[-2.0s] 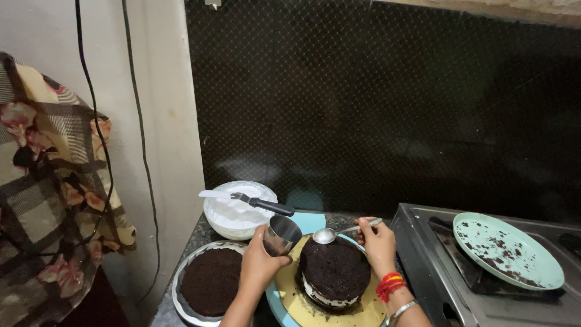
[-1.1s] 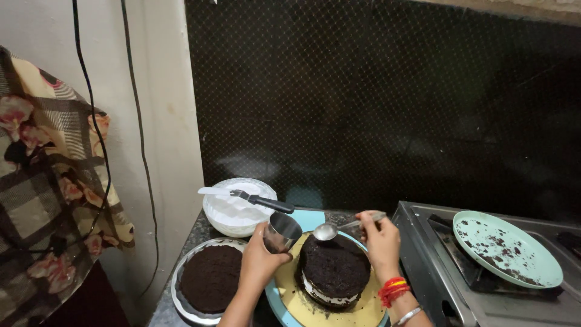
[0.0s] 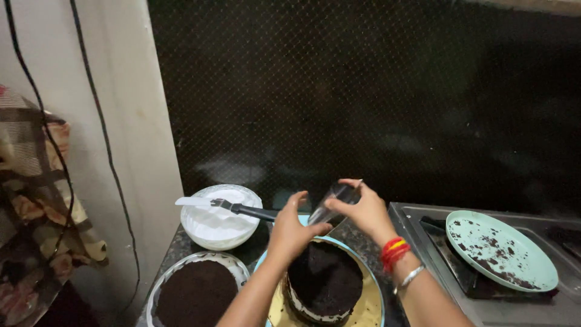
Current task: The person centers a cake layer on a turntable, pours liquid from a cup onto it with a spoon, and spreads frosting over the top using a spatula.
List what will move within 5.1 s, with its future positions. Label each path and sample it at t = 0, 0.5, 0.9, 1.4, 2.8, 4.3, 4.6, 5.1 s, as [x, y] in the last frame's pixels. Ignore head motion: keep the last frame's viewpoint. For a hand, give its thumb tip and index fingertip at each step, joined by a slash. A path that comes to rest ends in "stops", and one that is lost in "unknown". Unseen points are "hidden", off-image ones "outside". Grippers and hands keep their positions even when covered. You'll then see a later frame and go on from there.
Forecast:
steel cup: [334, 204] [351, 221] [347, 219] [358, 222] stops
black-handled icing spatula: [231, 206] [231, 206] [231, 206] [231, 206] [254, 208] [369, 293] [402, 302] [377, 303]
left hand: [329, 227]/[303, 192] [280, 181]/[268, 167] [237, 184]/[230, 176] [196, 182]/[185, 184] [186, 198]/[179, 191] [262, 251]/[267, 248] [268, 257]/[262, 266] [266, 255]/[279, 271]
right hand: [329, 204]/[343, 184] [344, 215]/[359, 200] [341, 204]/[369, 187] [250, 203]/[249, 186] [257, 212]/[264, 205] [385, 305]/[369, 284] [420, 314]/[402, 292] [387, 321]/[377, 297]

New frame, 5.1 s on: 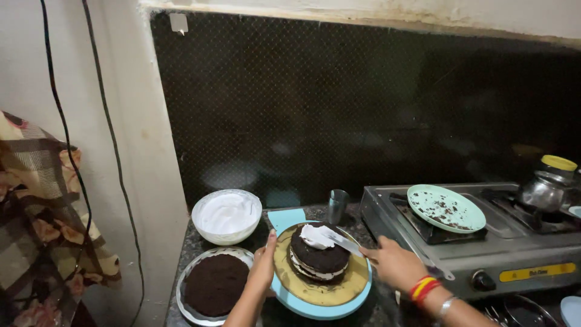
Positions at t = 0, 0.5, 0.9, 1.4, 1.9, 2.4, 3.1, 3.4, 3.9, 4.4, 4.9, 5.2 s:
black-handled icing spatula: [361, 251] [359, 249] [355, 254] [357, 248] [362, 252] [365, 255] [357, 260] [358, 251] [358, 251] [358, 249] [331, 201] [277, 191]
blue turntable with gold board and layered cake: [319, 268] [319, 267] [320, 268] [320, 267] [319, 267] [323, 267] [323, 267] [323, 268] [322, 268] [325, 270] [324, 254] [324, 254]
left hand: [272, 232]/[282, 247] [277, 233]/[269, 245] [278, 231]/[271, 243] [282, 232]/[272, 247] [295, 242]/[294, 268] [273, 234]/[275, 237] [283, 237]/[285, 255] [285, 232]/[282, 241] [278, 232]/[284, 248] [283, 239]/[290, 263] [214, 192]/[234, 202] [196, 195]/[200, 195]
right hand: [370, 264]/[361, 251] [369, 263]/[353, 246] [368, 266]/[348, 248] [371, 261]/[351, 244] [375, 264]/[363, 252] [371, 264]/[366, 255] [366, 272]/[357, 261] [363, 266]/[349, 246] [370, 266]/[352, 247] [363, 263]/[352, 245] [344, 202]/[339, 201] [286, 191]/[284, 189]

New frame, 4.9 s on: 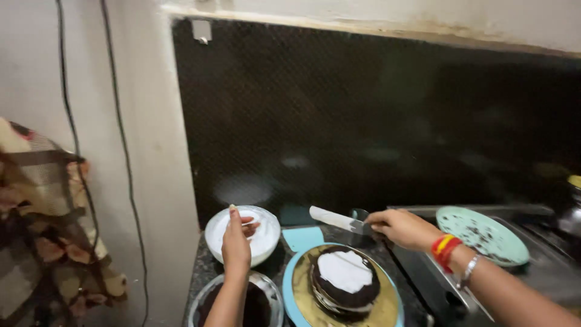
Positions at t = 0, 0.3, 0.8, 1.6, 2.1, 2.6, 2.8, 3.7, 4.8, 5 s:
black-handled icing spatula: [361, 227] [302, 215] [279, 229] [280, 230] [283, 217] [276, 237] [288, 225] [389, 279] [379, 270] [378, 277]
blue turntable with gold board and layered cake: [343, 294] [343, 294] [343, 294] [343, 294] [343, 294] [343, 294] [343, 294] [336, 294] [332, 294] [331, 293]
left hand: [231, 212]/[251, 222] [211, 214]/[213, 213] [202, 218]/[205, 222] [200, 235]/[207, 241] [204, 229]/[212, 240] [193, 234]/[215, 246] [198, 240]/[207, 245] [286, 255]/[286, 261] [284, 259]/[279, 268] [284, 264]/[274, 280]
right hand: [375, 228]/[367, 225] [309, 212]/[306, 210] [281, 225]/[279, 230] [287, 229]/[284, 231] [295, 211]/[290, 213] [281, 230]/[274, 234] [294, 219]/[288, 229] [402, 297]/[383, 280] [391, 282]/[367, 268] [397, 289]/[377, 276]

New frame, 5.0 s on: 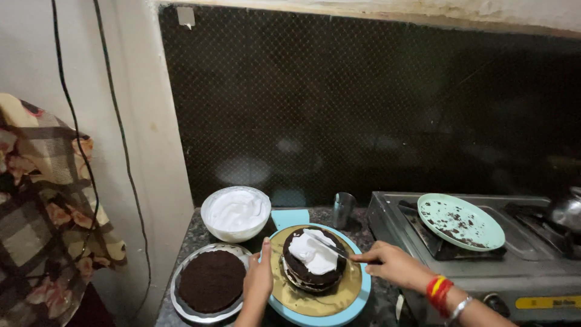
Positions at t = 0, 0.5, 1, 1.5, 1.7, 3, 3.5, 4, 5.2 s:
black-handled icing spatula: [351, 258] [353, 259] [361, 251] [382, 262] [385, 267] [360, 257] [351, 255] [354, 255] [350, 263]
left hand: [266, 242]/[260, 257] [268, 242]/[261, 259] [270, 243]/[261, 259] [277, 252]/[256, 266] [279, 241]/[259, 252] [276, 245]/[267, 251] [274, 239]/[276, 255] [273, 243]/[278, 264] [259, 247]/[272, 267]
right hand: [367, 270]/[350, 257] [366, 273]/[347, 257] [374, 267]/[351, 249] [391, 271]/[380, 260] [396, 275]/[386, 266] [373, 273]/[354, 253] [365, 271]/[348, 253] [362, 267]/[346, 251] [359, 275]/[342, 259]

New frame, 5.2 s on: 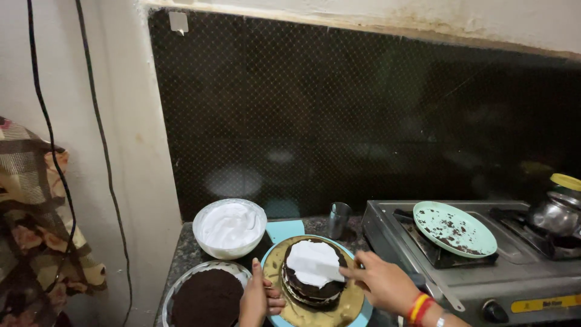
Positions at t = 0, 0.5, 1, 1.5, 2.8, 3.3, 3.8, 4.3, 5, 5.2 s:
black-handled icing spatula: [349, 274] [367, 269] [363, 271] [367, 271] [362, 264] [356, 266] [353, 272] [363, 265] [354, 281] [355, 264]
left hand: [251, 262]/[265, 283] [246, 259]/[265, 281] [247, 264]/[268, 285] [251, 261]/[271, 285] [261, 266]/[285, 284] [260, 264]/[274, 292] [265, 262]/[278, 290] [268, 263]/[283, 292] [253, 257]/[268, 282] [270, 267]/[284, 294]
right hand: [359, 286]/[340, 270] [376, 284]/[365, 271] [370, 287]/[357, 271] [377, 286]/[364, 271] [374, 277]/[356, 260] [363, 279]/[354, 264] [361, 281]/[350, 267] [369, 280]/[361, 264] [362, 291]/[347, 277] [366, 277]/[351, 262]

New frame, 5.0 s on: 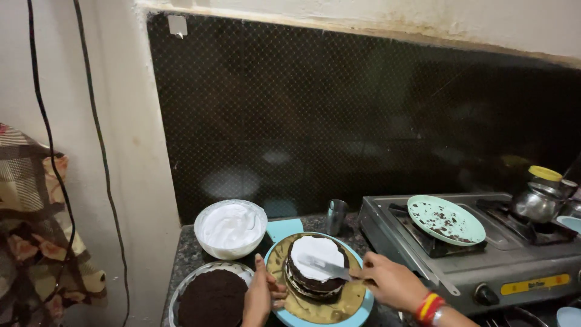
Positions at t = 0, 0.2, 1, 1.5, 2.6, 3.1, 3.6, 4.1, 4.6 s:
black-handled icing spatula: [354, 275] [354, 259] [320, 213] [270, 209] [247, 224] [314, 208] [350, 259] [351, 263] [354, 271]
blue turntable with gold board and layered cake: [317, 281] [317, 281] [281, 244] [281, 244] [281, 244] [281, 244] [281, 244] [319, 281] [318, 280]
left hand: [255, 256]/[270, 280] [271, 266]/[285, 291] [220, 218]/[236, 223] [188, 212]/[216, 205] [164, 209]/[180, 209] [198, 226]/[216, 216] [244, 253]/[258, 253] [252, 253]/[265, 262] [251, 247]/[267, 258]
right hand: [362, 283]/[347, 271] [365, 271]/[350, 257] [324, 214]/[319, 211] [272, 212]/[266, 208] [248, 219]/[244, 221] [319, 211]/[308, 207] [366, 273]/[345, 258] [368, 278]/[347, 261] [374, 285]/[351, 268]

